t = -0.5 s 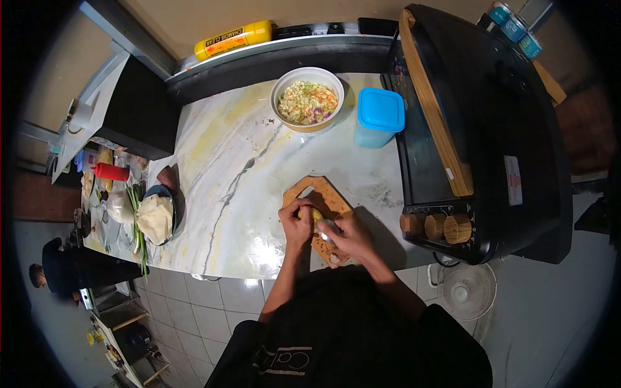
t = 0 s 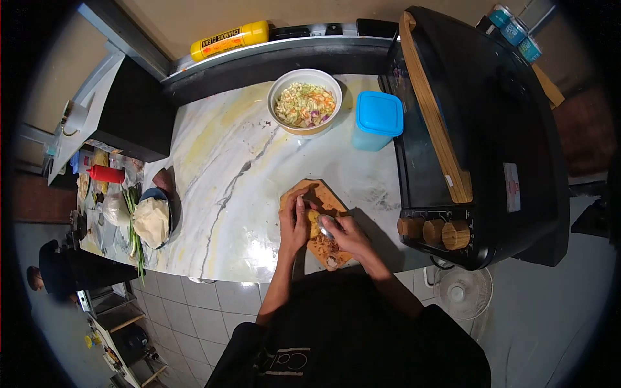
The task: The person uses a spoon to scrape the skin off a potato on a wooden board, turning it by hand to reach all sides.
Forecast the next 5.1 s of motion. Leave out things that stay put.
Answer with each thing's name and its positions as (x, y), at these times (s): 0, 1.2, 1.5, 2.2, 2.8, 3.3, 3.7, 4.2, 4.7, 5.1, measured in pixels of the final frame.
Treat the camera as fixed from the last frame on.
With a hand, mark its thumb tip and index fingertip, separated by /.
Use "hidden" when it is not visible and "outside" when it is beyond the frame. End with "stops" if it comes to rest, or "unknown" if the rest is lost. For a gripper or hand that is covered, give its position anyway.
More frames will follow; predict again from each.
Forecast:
metal spoon: (323, 228) (325, 232) (324, 230) (322, 229) (323, 240) (329, 242) (325, 240) (330, 240) stops
left hand: (303, 198)/(307, 189) (307, 205)/(299, 198) stops
right hand: (324, 220)/(322, 227) (324, 221)/(326, 234) (322, 222)/(327, 236) (318, 220)/(327, 233) (319, 233)/(328, 245) (324, 234)/(334, 247) (319, 230)/(330, 243) (325, 229)/(331, 245) (319, 229)/(330, 237) (326, 235)/(333, 239)

